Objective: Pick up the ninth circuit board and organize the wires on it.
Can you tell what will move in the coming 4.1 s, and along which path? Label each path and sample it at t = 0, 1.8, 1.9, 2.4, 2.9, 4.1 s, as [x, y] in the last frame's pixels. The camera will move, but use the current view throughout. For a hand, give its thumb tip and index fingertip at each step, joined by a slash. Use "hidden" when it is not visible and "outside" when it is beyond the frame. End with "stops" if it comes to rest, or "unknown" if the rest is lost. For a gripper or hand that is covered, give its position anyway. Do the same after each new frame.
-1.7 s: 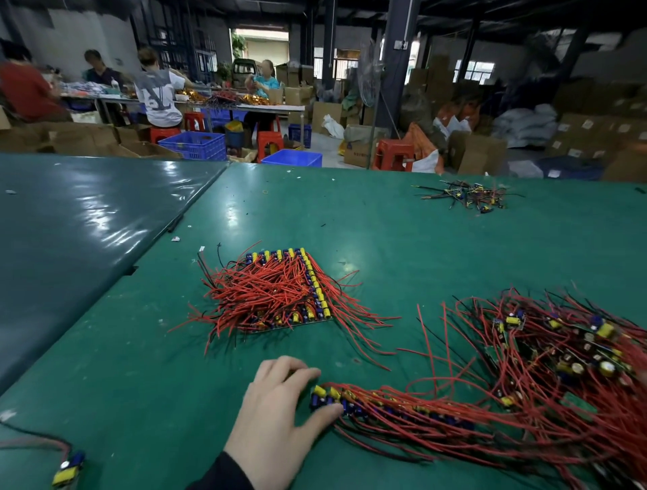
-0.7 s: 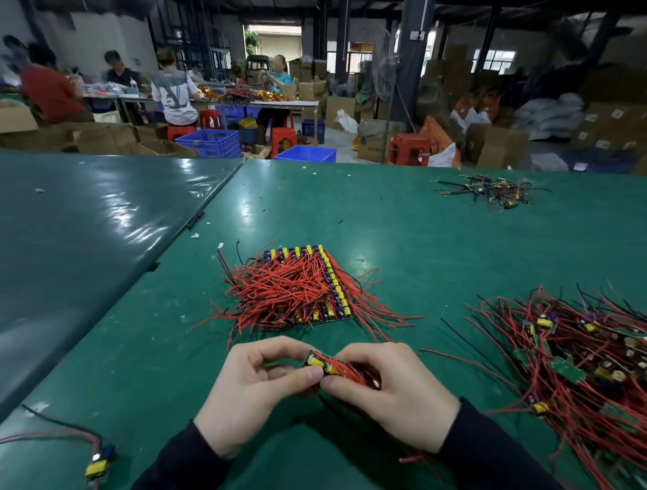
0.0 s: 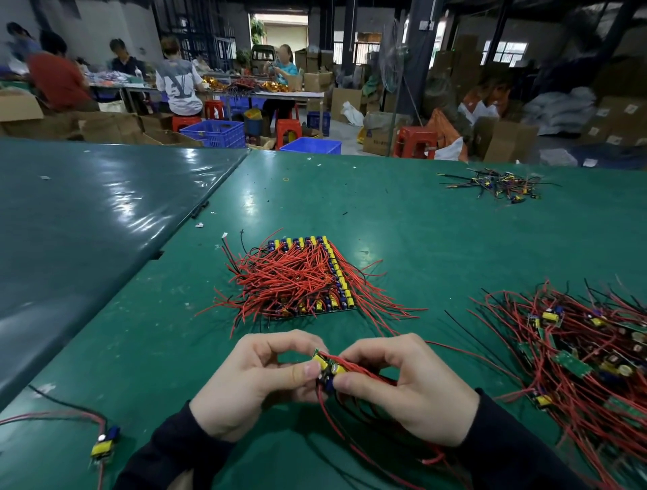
strip of joined circuit boards with red wires: [369, 384] [350, 393] [352, 374] stops
small circuit board with red and black wires: [320, 365] [335, 360] [338, 364] [352, 383] [344, 406] [335, 399]
left hand: [331, 376]/[328, 368] [348, 358]/[346, 337] [348, 359]/[346, 339] [353, 370]/[364, 367] [327, 412]/[330, 361] [325, 349]/[338, 352]
right hand: [333, 378]/[335, 383] [384, 367]/[377, 339] [338, 404]/[332, 368] [338, 391]/[351, 398] [334, 387]/[320, 418] [323, 406]/[343, 427]

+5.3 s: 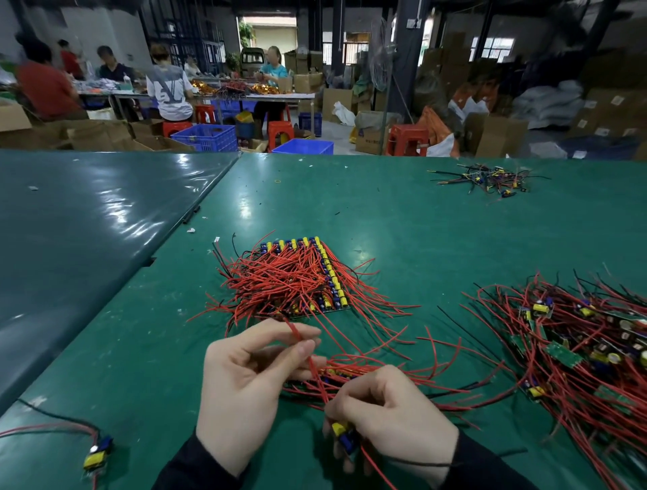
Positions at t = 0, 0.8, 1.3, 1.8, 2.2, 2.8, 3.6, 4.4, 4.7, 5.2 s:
small circuit board with red and black wires: [344, 436] [339, 452] [346, 355] [342, 353] [344, 357] [366, 330] [339, 370] hidden hidden [346, 418]
left hand: [313, 348]/[319, 332] [285, 326]/[288, 310] [300, 327]/[327, 358] [347, 389]/[345, 402] [340, 397]/[341, 406] [253, 333]/[290, 303] [337, 359]/[331, 357] [326, 353]/[331, 380] [341, 368]/[323, 390] [322, 353]/[328, 360]
right hand: [322, 413]/[323, 439] [314, 423]/[317, 450] [351, 343]/[344, 349] [330, 366]/[341, 348] [347, 365]/[346, 356] [351, 352]/[365, 322] [343, 368]/[322, 361] [325, 380]/[325, 414] [319, 387]/[319, 417] [319, 392]/[321, 429]

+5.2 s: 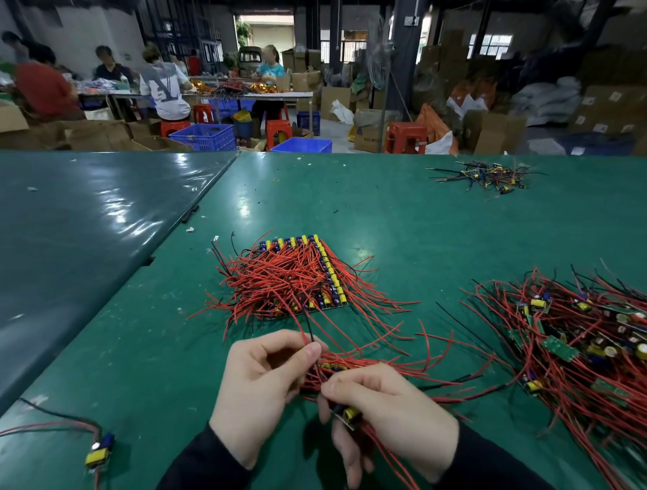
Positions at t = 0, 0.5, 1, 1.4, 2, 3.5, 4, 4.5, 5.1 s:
strip of joined circuit boards with red wires: [329, 372] [329, 372] [329, 372] [329, 372] [329, 372] hidden [338, 365] [356, 379] [360, 375]
small circuit board with red and black wires: [347, 414] hidden hidden hidden hidden [594, 296] stops
small circuit board with red and black wires: hidden hidden hidden hidden hidden hidden [298, 361] [305, 378] [297, 372]
left hand: [322, 348]/[327, 355] [306, 332]/[319, 355] [315, 346]/[329, 341] [295, 333]/[312, 338] [276, 313]/[282, 349] unknown
right hand: [318, 387]/[321, 423] [319, 391]/[320, 425] [326, 378]/[327, 411] [321, 383]/[325, 412] [315, 401]/[318, 426] unknown

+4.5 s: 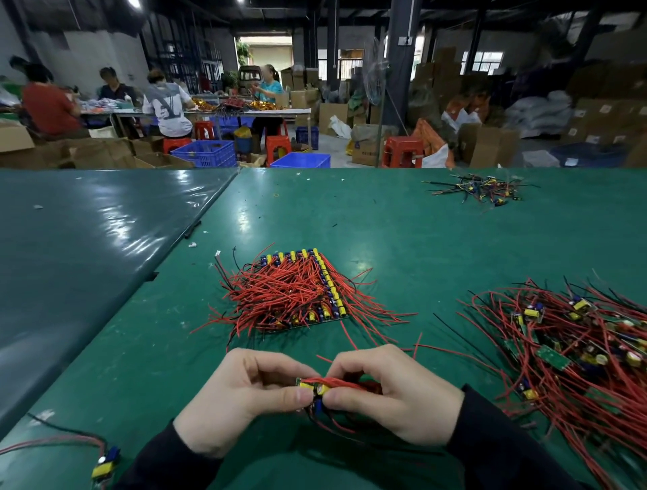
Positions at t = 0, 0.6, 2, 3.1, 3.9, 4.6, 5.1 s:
strip of joined circuit boards with red wires: [354, 389] [358, 385] [345, 371] stops
small circuit board with red and black wires: [305, 389] [298, 384] [318, 384] [332, 417] [356, 438] [370, 421] [359, 421]
left hand: [316, 413]/[317, 389] [307, 401]/[309, 380] [341, 364]/[333, 359] [314, 410]/[301, 374] [333, 417]/[336, 392] [340, 418]/[342, 376] [334, 383]/[337, 374]
right hand: [317, 392]/[329, 396] [323, 384]/[319, 385] [322, 402]/[312, 387] [315, 389]/[318, 437] [332, 411]/[329, 434] [328, 393]/[337, 424] [332, 388]/[337, 419]

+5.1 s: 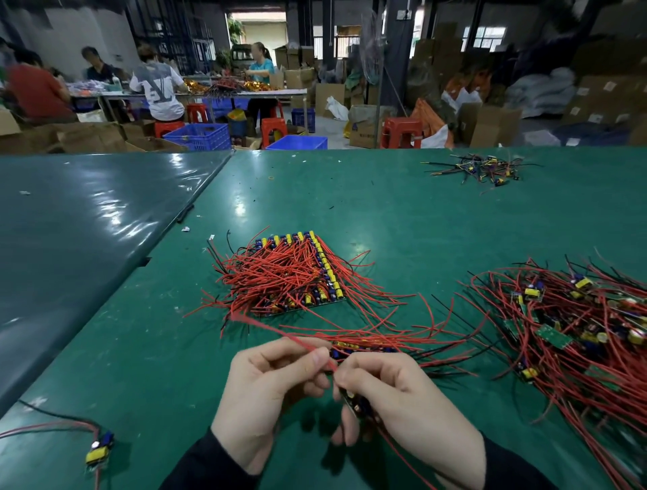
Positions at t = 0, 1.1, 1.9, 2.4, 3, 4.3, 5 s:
small circuit board with red and black wires: [357, 403] [365, 397] [346, 435] [343, 435] [375, 325] [348, 405] [351, 408]
left hand: [330, 366]/[334, 356] [343, 381]/[333, 354] [287, 334]/[290, 327] [272, 328]/[273, 315] [342, 376]/[354, 377] [340, 359]/[334, 378] [344, 361]/[336, 368]
right hand: [329, 370]/[334, 402] [332, 384]/[339, 406] [315, 406]/[320, 438] [308, 398]/[314, 434] [384, 317]/[375, 315] [322, 385]/[321, 390] [327, 376]/[326, 398]

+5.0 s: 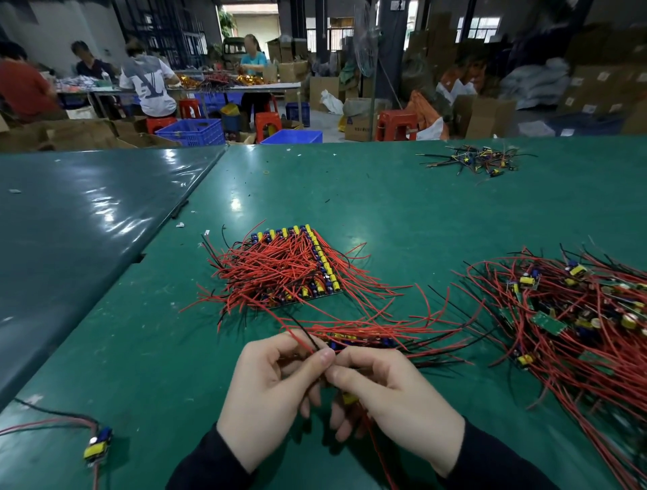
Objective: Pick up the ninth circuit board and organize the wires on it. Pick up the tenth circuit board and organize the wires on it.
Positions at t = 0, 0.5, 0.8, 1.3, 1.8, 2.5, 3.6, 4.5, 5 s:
strip of joined circuit boards with red wires: [339, 340] [339, 340] [339, 340] [339, 340] [339, 340] [339, 340] [339, 340] [338, 339] [354, 351]
small circuit board with red and black wires: [349, 398] [353, 397] [349, 408] hidden hidden hidden [552, 287] stops
small circuit board with red and black wires: [286, 342] [286, 342] [286, 342] [286, 342] [286, 342] [286, 342] [286, 342] [299, 335] [308, 346]
left hand: [341, 351]/[333, 359] [322, 347]/[339, 361] [321, 351]/[328, 372] [294, 324]/[323, 338] [277, 309]/[267, 366] [244, 304]/[261, 316] [309, 353]/[287, 322] [302, 355]/[305, 326] [311, 348]/[311, 348]
right hand: [324, 367]/[324, 389] [327, 367]/[330, 389] [322, 376]/[331, 403] [325, 381]/[332, 393] [331, 390]/[342, 395] [320, 400]/[320, 398] [613, 269]/[619, 240] [309, 356]/[321, 339] [323, 361]/[329, 357]

